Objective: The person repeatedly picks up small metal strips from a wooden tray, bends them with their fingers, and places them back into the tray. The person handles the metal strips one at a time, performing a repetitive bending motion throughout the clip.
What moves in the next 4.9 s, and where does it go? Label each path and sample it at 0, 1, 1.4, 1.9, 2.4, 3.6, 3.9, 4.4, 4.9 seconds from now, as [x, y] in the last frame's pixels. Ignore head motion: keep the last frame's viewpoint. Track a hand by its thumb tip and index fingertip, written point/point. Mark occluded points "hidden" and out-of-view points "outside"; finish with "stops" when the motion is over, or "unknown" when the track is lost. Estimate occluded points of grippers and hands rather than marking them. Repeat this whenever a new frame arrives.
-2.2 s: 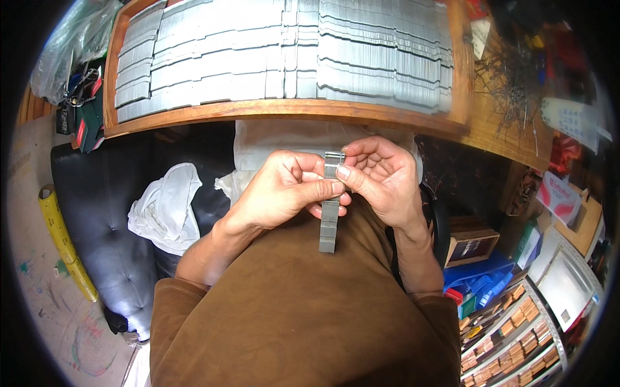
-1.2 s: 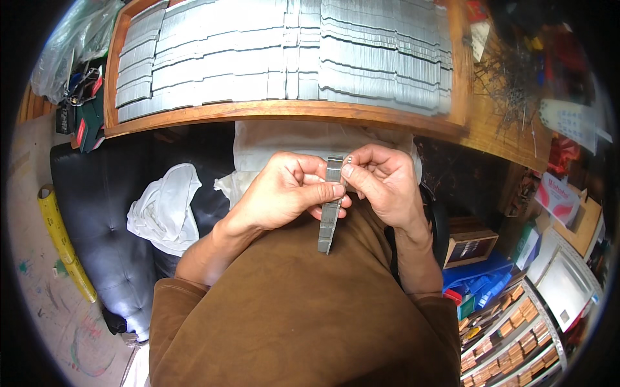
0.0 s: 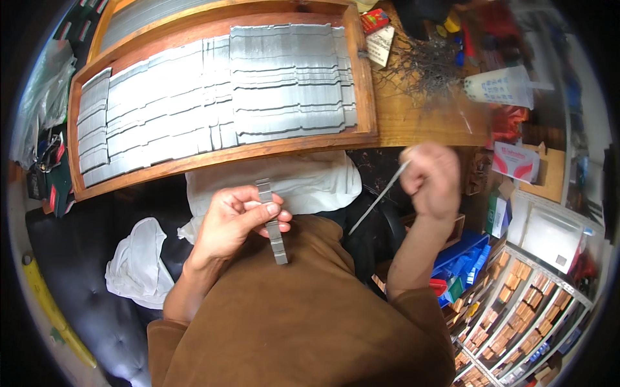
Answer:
narrow stack of thin metal strips: [272, 221] [282, 212] [279, 205] [283, 217] [284, 230] stops
left hand: [276, 205]/[279, 204] [286, 193]/[288, 188] [283, 187]/[285, 184] [287, 200]/[290, 199] [290, 214]/[295, 209] [284, 216]/[292, 210] stops
right hand: [414, 152]/[408, 161] [298, 260]/[294, 248] [282, 259]/[283, 250] [294, 190]/[289, 178] [274, 197]/[271, 193] [270, 199]/[270, 195] [269, 200]/[271, 197] [270, 202]/[269, 189] [270, 202]/[270, 190]

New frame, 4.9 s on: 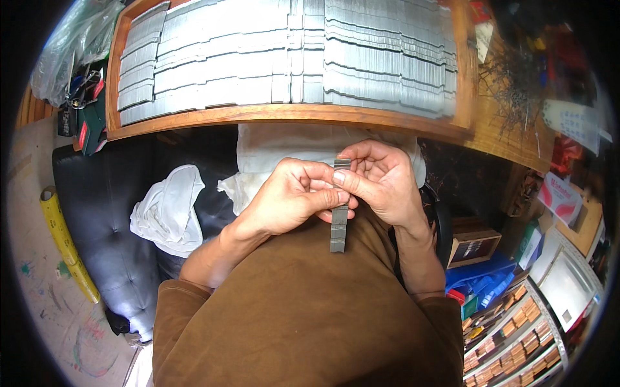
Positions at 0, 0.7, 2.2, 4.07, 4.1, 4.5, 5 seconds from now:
narrow stack of thin metal strips: [340, 207] [341, 207] [343, 207] [347, 202] [348, 203] [350, 187] [343, 184]
left hand: [345, 191]/[353, 186] [344, 191]/[354, 186] [346, 193]/[354, 192] [354, 187]/[362, 186] [354, 188]/[363, 186] [357, 165]/[357, 172] [355, 163]/[353, 164]
right hand: [336, 174]/[337, 160] [344, 167]/[341, 159] [343, 168]/[339, 171] [351, 165]/[345, 162] [351, 165]/[344, 161] [348, 247]/[353, 234] [341, 245]/[350, 232]

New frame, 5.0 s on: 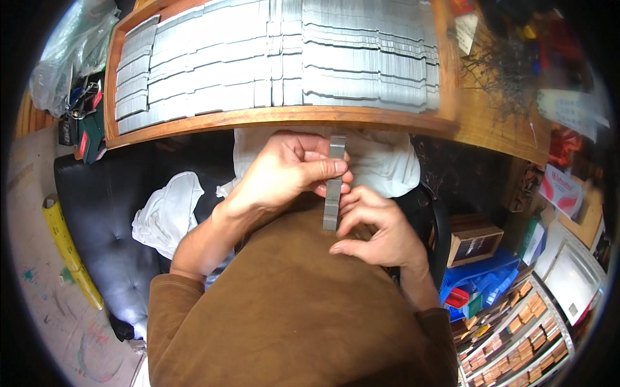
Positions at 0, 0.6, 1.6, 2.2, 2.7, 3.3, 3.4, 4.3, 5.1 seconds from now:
narrow stack of thin metal strips: [333, 184] [329, 209] [322, 186] outside outside outside outside outside outside
left hand: [343, 163]/[343, 164] [338, 191]/[344, 186] [323, 194]/[336, 161] [277, 2]/outside outside [416, 3]/outside [412, 6]/outside outside [83, 103]/[83, 90]
right hand: [334, 245]/[342, 231] [325, 173]/[323, 172] [320, 203]/[321, 184] unknown

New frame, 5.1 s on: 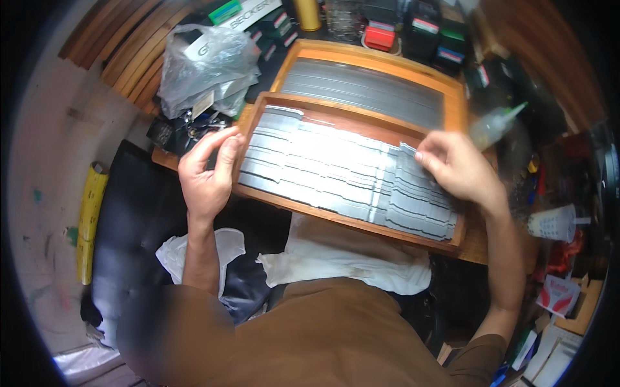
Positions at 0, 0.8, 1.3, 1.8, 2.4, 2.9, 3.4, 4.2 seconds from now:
slim bunch of metal strips: hidden [304, 141] [297, 142] [272, 139] [327, 136] [325, 137] [319, 132] [320, 113]
wide stack of thin metal strips: [268, 147] [268, 147] [268, 147] [268, 147] [268, 147] [275, 139] [283, 143] [263, 143]
left hand: [235, 141]/[236, 129] [298, 210]/[286, 187] [282, 189]/[280, 181] [255, 111]/[258, 104] [261, 152]/[258, 139] [275, 170]/[276, 160] [259, 133]/[260, 121] [265, 120]/[269, 117]
right hand: [419, 157]/[423, 159] [314, 113]/[315, 112] [299, 106]/[303, 116] [278, 124]/[295, 117] [353, 143]/[354, 143] [350, 141]/[349, 141] [338, 135]/[335, 135] [354, 140]/[353, 132]

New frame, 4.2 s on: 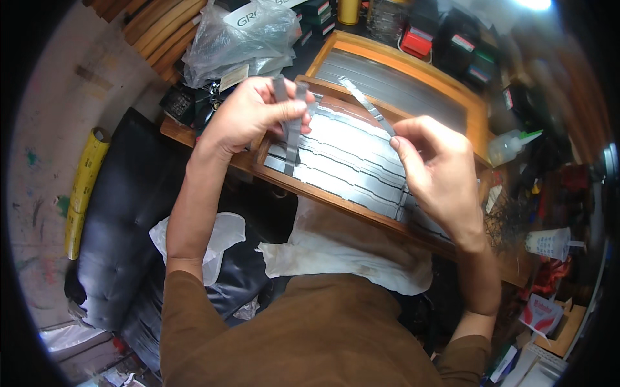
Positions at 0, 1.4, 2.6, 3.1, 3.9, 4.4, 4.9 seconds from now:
wide stack of thin metal strips: [293, 128] [363, 264] [389, 275] [389, 270] [385, 271] [383, 282] [386, 284]
left hand: [305, 104]/[307, 102] [359, 242]/[360, 242] [397, 267]/[396, 268] [396, 273]/[398, 264] [394, 278]/[394, 267] [386, 290]/[392, 267] [389, 292]/[397, 271]
right hand: [399, 140]/[398, 132] [368, 293]/[373, 288] [366, 311]/[370, 305] [365, 303]/[368, 295] [373, 313]/[376, 304] [464, 286]/[446, 267] [467, 286]/[448, 268]

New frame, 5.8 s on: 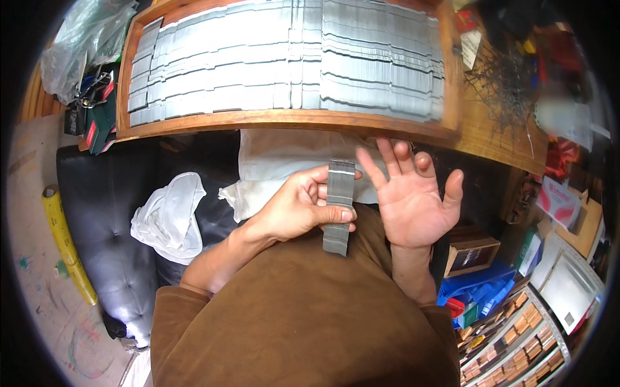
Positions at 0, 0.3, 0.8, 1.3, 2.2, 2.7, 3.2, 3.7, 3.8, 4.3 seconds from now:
wide stack of thin metal strips: [338, 207] [334, 181] [349, 187] [337, 192] [340, 182] [342, 186] [336, 178] [337, 179] [336, 180] [324, 191]
stained white cloth: [308, 156] [349, 164] [312, 152] [305, 152] [360, 167] stops
left hand: [351, 215]/[360, 181] [344, 184]/[347, 169] [362, 184]/[363, 177] [350, 192]/[352, 186] [351, 185]/[355, 174] [347, 170]/[354, 168] [349, 164]/[350, 162] [353, 165]/[352, 164] [350, 166]/[350, 164] [338, 171]/[341, 174]
right hand: [459, 176]/[421, 164] [387, 176]/[403, 158] [349, 172]/[355, 148] [346, 157]/[351, 140] [334, 237]/[336, 228] [326, 244]/[329, 232] [320, 236]/[321, 224] [320, 239]/[321, 230] [324, 240]/[325, 232] [333, 161]/[331, 149]

